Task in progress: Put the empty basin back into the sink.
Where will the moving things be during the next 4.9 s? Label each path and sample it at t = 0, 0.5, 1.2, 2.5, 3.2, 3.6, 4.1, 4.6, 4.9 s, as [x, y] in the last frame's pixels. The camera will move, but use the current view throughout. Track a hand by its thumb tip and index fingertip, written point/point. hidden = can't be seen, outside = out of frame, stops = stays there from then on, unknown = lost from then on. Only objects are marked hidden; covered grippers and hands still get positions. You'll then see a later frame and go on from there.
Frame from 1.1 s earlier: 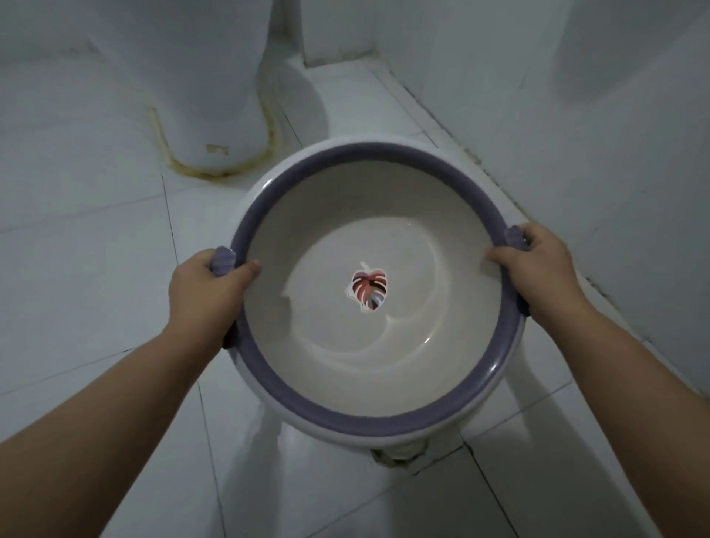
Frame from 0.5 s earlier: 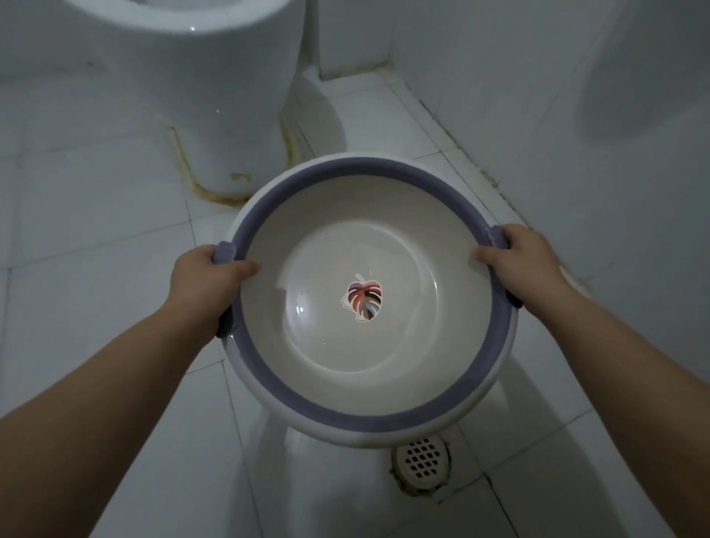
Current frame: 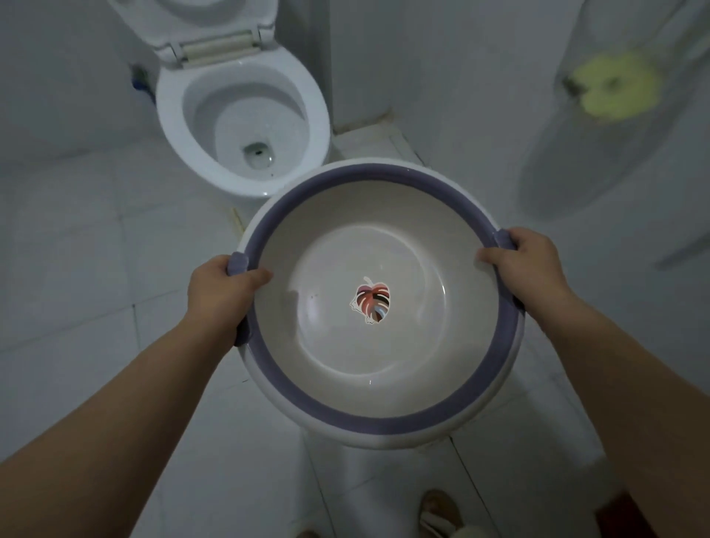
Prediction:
white basin with purple rim: [377, 301] outside hidden hidden hidden hidden hidden hidden hidden
left hand: [266, 268]/[258, 267] outside unknown
right hand: [480, 252]/[489, 255] outside unknown

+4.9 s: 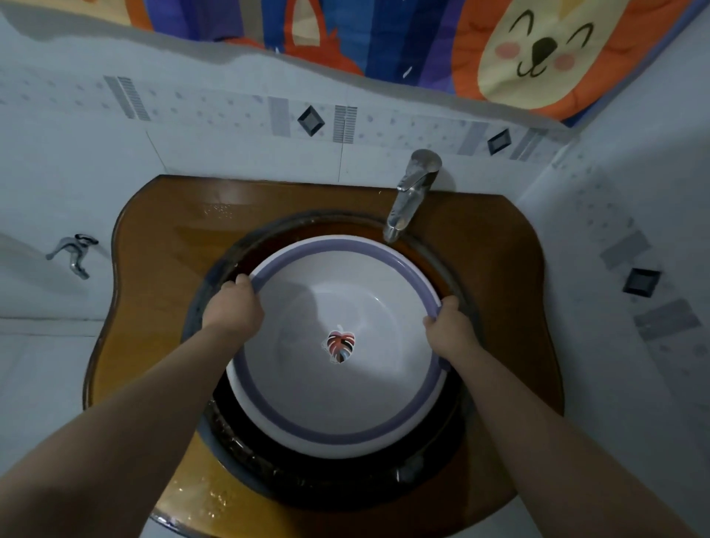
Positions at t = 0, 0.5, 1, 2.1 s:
white basin with purple rim: [338, 345] [337, 337] [333, 330] [332, 343]
left hand: [249, 295]/[244, 285] [235, 315]/[227, 291] [235, 308]/[222, 280] [235, 308]/[226, 283]
right hand: [430, 315]/[441, 306] [426, 301]/[432, 281] [424, 307]/[431, 288] [434, 308]/[443, 308]

